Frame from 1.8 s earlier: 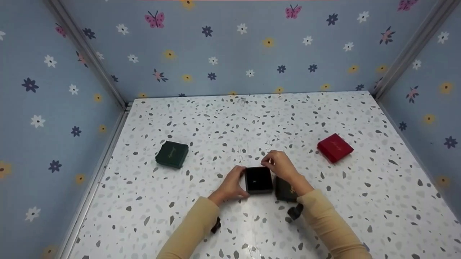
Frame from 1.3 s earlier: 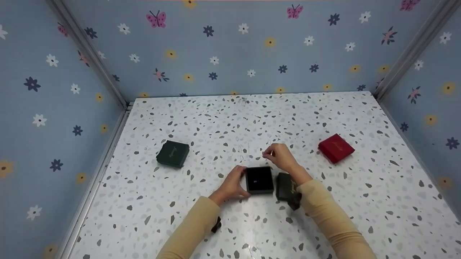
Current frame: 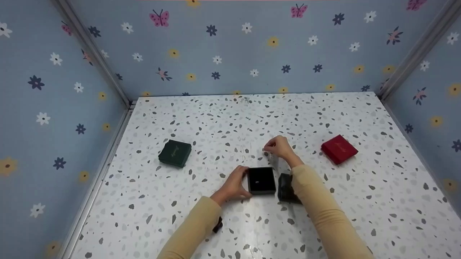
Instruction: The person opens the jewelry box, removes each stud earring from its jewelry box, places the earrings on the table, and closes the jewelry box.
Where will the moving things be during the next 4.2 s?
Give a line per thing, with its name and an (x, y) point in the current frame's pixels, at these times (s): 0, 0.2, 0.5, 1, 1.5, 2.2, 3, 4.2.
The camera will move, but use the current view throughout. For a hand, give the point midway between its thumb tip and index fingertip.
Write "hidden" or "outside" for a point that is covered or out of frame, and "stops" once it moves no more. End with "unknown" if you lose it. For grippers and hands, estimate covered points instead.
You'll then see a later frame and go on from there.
right hand: (259, 145) (259, 145) (259, 146) (258, 146) (260, 143) (262, 142) (258, 148) (253, 171)

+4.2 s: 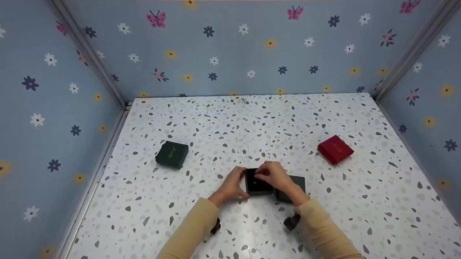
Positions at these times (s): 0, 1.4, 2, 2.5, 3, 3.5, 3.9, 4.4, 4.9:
small stud earring: (254, 182) (254, 183) (254, 183) (254, 178) (253, 171) (255, 164) (257, 160) (260, 158) (262, 157)
right hand: (250, 171) (250, 179) (250, 178) (249, 174) (248, 167) (250, 158) (253, 154) (256, 152) (257, 153)

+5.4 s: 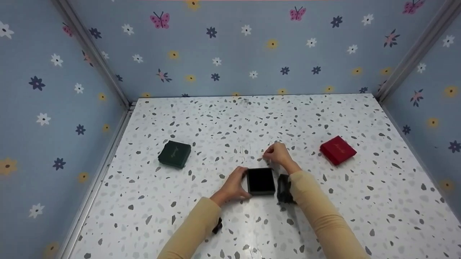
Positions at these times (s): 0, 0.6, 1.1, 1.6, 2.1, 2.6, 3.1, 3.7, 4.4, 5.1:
right hand: (259, 152) (259, 151) (264, 149) (267, 148) (268, 154) (272, 161) (276, 168) (278, 176) (278, 183) (278, 185)

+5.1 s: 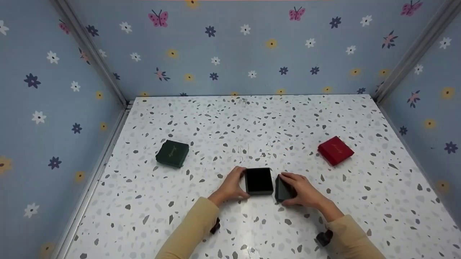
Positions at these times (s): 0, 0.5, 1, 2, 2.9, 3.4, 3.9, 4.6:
dark jewelry box lid with gold lettering: (290, 189) (288, 189) (286, 187) (274, 182) (261, 179) (258, 180) stops
right hand: (276, 185) (276, 185) (274, 183) (261, 178) (249, 175) (246, 175) stops

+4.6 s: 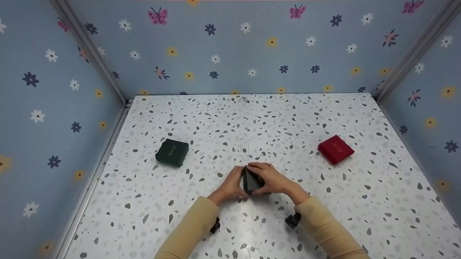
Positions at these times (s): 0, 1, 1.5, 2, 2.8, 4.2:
left hand: (243, 178) (243, 177) (247, 176) (250, 177) stops
right hand: (245, 176) (245, 178) (247, 176) (256, 169) (275, 150) (314, 136)

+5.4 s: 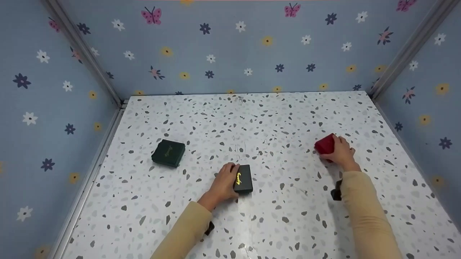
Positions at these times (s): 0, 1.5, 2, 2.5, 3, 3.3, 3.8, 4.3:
dark jewelry box base with black lining: (241, 183) (213, 183) (203, 184) (193, 185) (186, 186) (179, 188) (170, 188) (166, 187)
dark jewelry box lid with gold lettering: (241, 178) (211, 179) (202, 180) (192, 181) (184, 182) (179, 183) (170, 184) (165, 184)
red jewelry box: (331, 147) (328, 150) (318, 154) (308, 159) (293, 165) (286, 170) (272, 179) (263, 185)
left hand: (234, 175) (206, 176) (197, 177) (187, 178) (179, 180) (173, 181) (163, 182) (159, 181)
right hand: (322, 141) (318, 146) (310, 150) (300, 156) (285, 164) (277, 169) (264, 177) (255, 184)

